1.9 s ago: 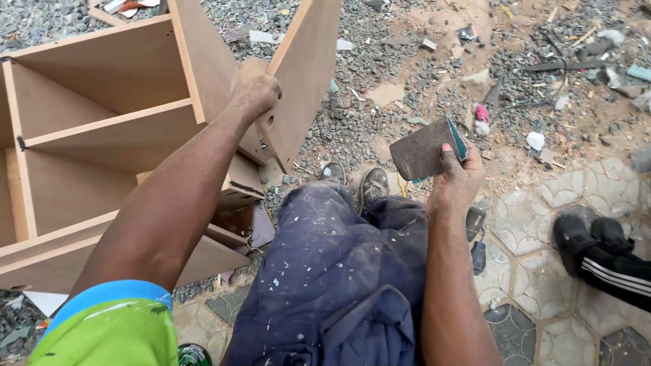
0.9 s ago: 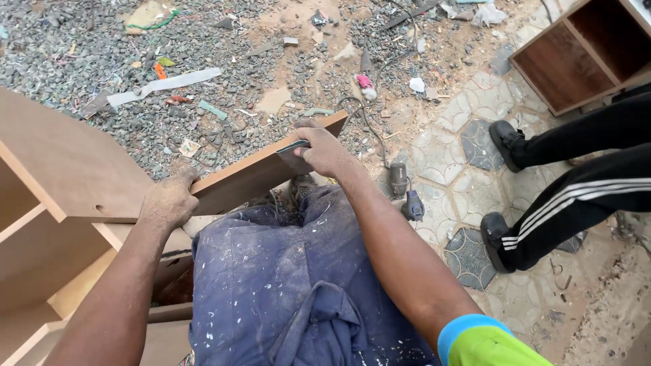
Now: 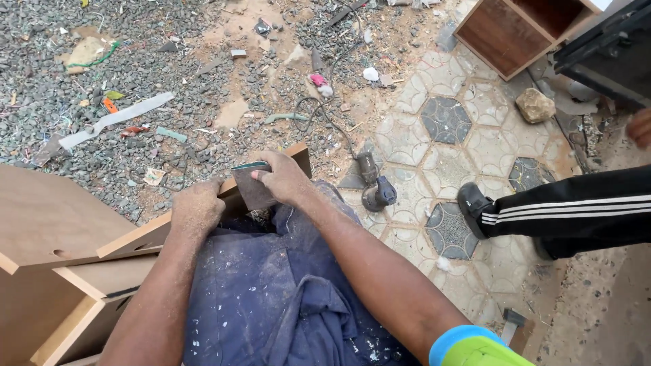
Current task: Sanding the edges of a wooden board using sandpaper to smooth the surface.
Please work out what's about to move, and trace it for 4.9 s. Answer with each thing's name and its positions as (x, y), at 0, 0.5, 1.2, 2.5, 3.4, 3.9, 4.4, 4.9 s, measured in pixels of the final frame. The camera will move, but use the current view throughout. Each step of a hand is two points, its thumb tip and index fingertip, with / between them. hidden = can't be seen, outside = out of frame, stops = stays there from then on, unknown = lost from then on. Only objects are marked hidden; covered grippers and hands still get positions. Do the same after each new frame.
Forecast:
brown wooden board: (224, 201) (195, 226) (193, 217) (186, 227) (181, 220) (178, 220) (189, 227) (189, 212)
folded sandpaper: (253, 185) (285, 164) (314, 158) (270, 181) (278, 167) (257, 158) (268, 160) (236, 203)
left hand: (216, 196)/(223, 187) (242, 190)/(227, 178) (252, 179)/(241, 177) (250, 187)/(248, 188) (256, 184)/(251, 187) (258, 192)/(253, 196) (260, 205)/(254, 204) (257, 183)/(235, 177)
right hand: (255, 176)/(256, 170) (284, 153)/(287, 147) (314, 164)/(319, 151) (264, 194)/(265, 164) (281, 146)/(276, 142) (254, 136)/(246, 144) (272, 139)/(268, 143) (225, 192)/(226, 205)

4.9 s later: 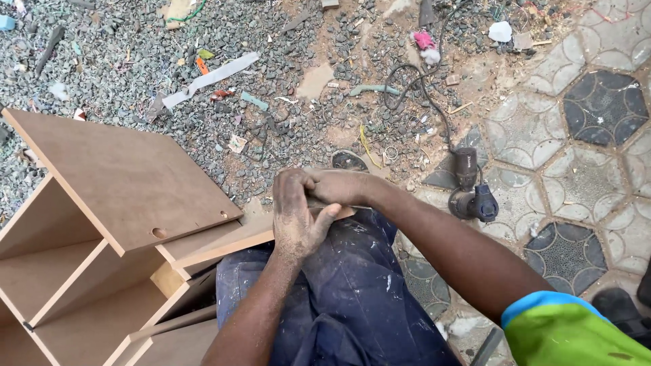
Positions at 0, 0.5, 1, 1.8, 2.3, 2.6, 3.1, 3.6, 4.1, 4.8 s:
brown wooden board: (264, 232) (259, 227) (264, 219) (258, 221) (262, 209) (260, 214) (254, 231) (263, 230) (279, 223) (279, 213)
folded sandpaper: (313, 197) (343, 173) (364, 180) (327, 171) (361, 163) (366, 163) (330, 176) (346, 188) (358, 171) (371, 171)
left hand: (337, 205)/(313, 188) (291, 161)/(301, 153) (302, 156)/(303, 147) (289, 165)/(276, 145) (320, 149)/(316, 169) (313, 157)/(307, 187) (291, 164)/(288, 158) (325, 159)/(314, 165) (356, 162)/(320, 146) (361, 188)/(357, 147)
right hand: (302, 189)/(303, 194) (350, 145)/(345, 141) (365, 152)/(357, 151) (319, 152)/(313, 152) (369, 139)/(364, 137) (366, 151)/(361, 153) (325, 163)/(323, 172) (362, 217)/(341, 179) (361, 198)/(338, 175) (372, 196)/(370, 170)

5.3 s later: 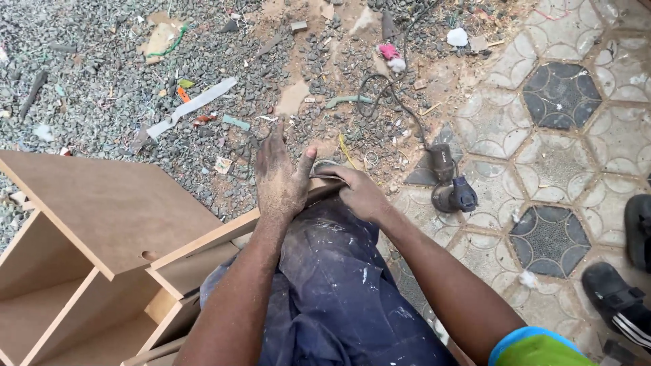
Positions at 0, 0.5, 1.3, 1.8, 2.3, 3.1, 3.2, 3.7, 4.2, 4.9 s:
brown wooden board: (249, 224) (254, 217) (266, 204) (251, 206) (251, 209) (267, 202) (268, 199) (267, 192) (251, 197) (258, 201)
folded sandpaper: (325, 172) (327, 165) (332, 174) (338, 166) (337, 172) (305, 188) (326, 182) (350, 168) (302, 159) (340, 167)
left hand: (314, 145)/(281, 125) (307, 140)/(280, 122) (295, 122)/(285, 119) (289, 121)/(278, 117) (304, 129)/(277, 113) (308, 122)/(302, 139) (308, 120)/(302, 139) (304, 107)/(299, 118) (285, 104)/(277, 98) (308, 120)/(284, 107)
right hand: (351, 196)/(320, 173) (341, 196)/(321, 169) (307, 204)/(339, 167) (349, 190)/(337, 164) (349, 189)/(327, 167) (286, 211)/(312, 179) (305, 203)/(335, 179) (333, 189)/(349, 160) (301, 184)/(312, 131) (338, 188)/(329, 159)

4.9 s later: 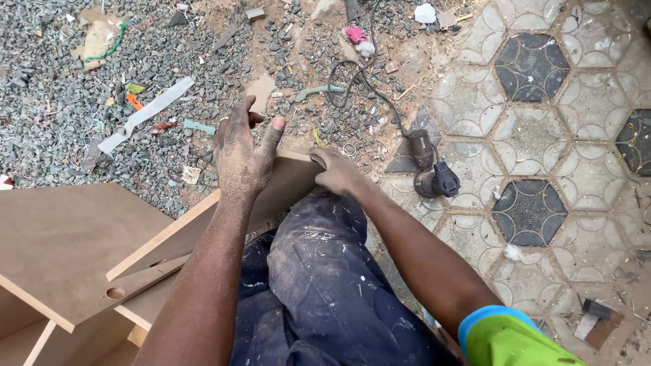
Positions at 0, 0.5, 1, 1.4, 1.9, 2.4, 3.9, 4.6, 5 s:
brown wooden board: (229, 216) (229, 219) (243, 211) (240, 213) (236, 220) (229, 214) (246, 212) (234, 192) (235, 202)
folded sandpaper: (318, 161) (277, 161) (294, 166) (300, 171) (296, 161) (313, 166) (306, 165) (331, 177) (309, 178)
left hand: (276, 119)/(247, 103) (253, 114)/(238, 102) (290, 127)/(277, 139) (294, 131)/(282, 138) (280, 124)/(276, 127) (291, 127)/(273, 126) (293, 156)/(278, 159) (277, 151)/(274, 161) (297, 169)/(288, 178)
right hand: (318, 184)/(306, 153) (278, 182)/(263, 144) (292, 197)/(303, 139) (295, 194)/(306, 132) (304, 180)/(301, 144) (325, 182)/(315, 155) (307, 189)/(307, 159) (338, 191)/(334, 175) (320, 192)/(310, 176)

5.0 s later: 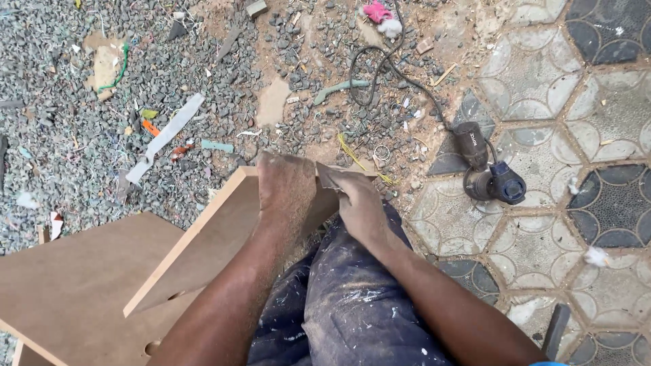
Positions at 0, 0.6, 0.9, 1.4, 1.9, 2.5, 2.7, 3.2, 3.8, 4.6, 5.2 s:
brown wooden board: (244, 229) (245, 224) (243, 227) (241, 226) (241, 218) (235, 221) (238, 223) (234, 226) (236, 222) (229, 212) (229, 217)
folded sandpaper: (327, 177) (326, 170) (334, 175) (353, 179) (331, 172) (362, 178) (330, 179) (357, 177) (356, 202) (367, 181) (333, 179)
left hand: (307, 178)/(299, 188) (302, 175)/(291, 182) (299, 175)/(289, 183) (295, 178)/(286, 181) (281, 180)/(272, 170) (286, 174)/(276, 167) (289, 176)/(278, 176) (290, 176)/(283, 183) (297, 176)/(292, 177) (298, 167)/(295, 174) (301, 169)/(297, 176)
right hand: (341, 192)/(327, 174) (342, 176)/(314, 162) (345, 190)/(332, 172) (363, 192)/(356, 180) (332, 199)/(334, 169) (374, 191)/(359, 176) (342, 192)/(323, 171) (363, 196)/(362, 174) (359, 202)/(363, 203) (361, 200)/(369, 182) (336, 191)/(331, 179)

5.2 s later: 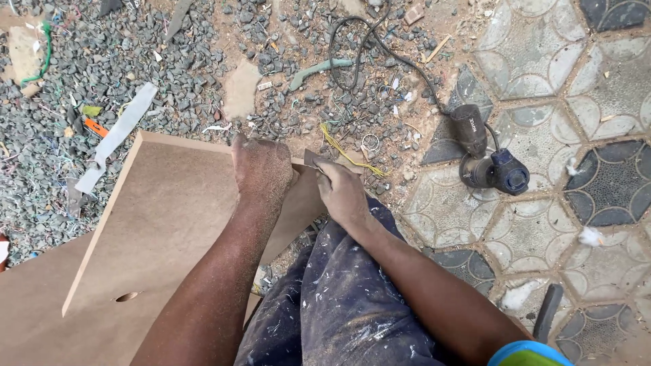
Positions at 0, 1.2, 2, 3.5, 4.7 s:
brown wooden board: (198, 222) (197, 228) (202, 237) (204, 247) (215, 240)
folded sandpaper: (314, 162) (330, 164) (356, 171) (337, 167) (333, 172)
left hand: (276, 157)/(273, 165) (291, 167)/(278, 163) (291, 170)/(277, 159) (296, 180)/(278, 181) (294, 184)/(281, 174)
right hand: (319, 176)/(313, 162) (348, 186)/(330, 160) (365, 177)/(358, 169) (351, 181)/(328, 158) (349, 187)/(333, 170)

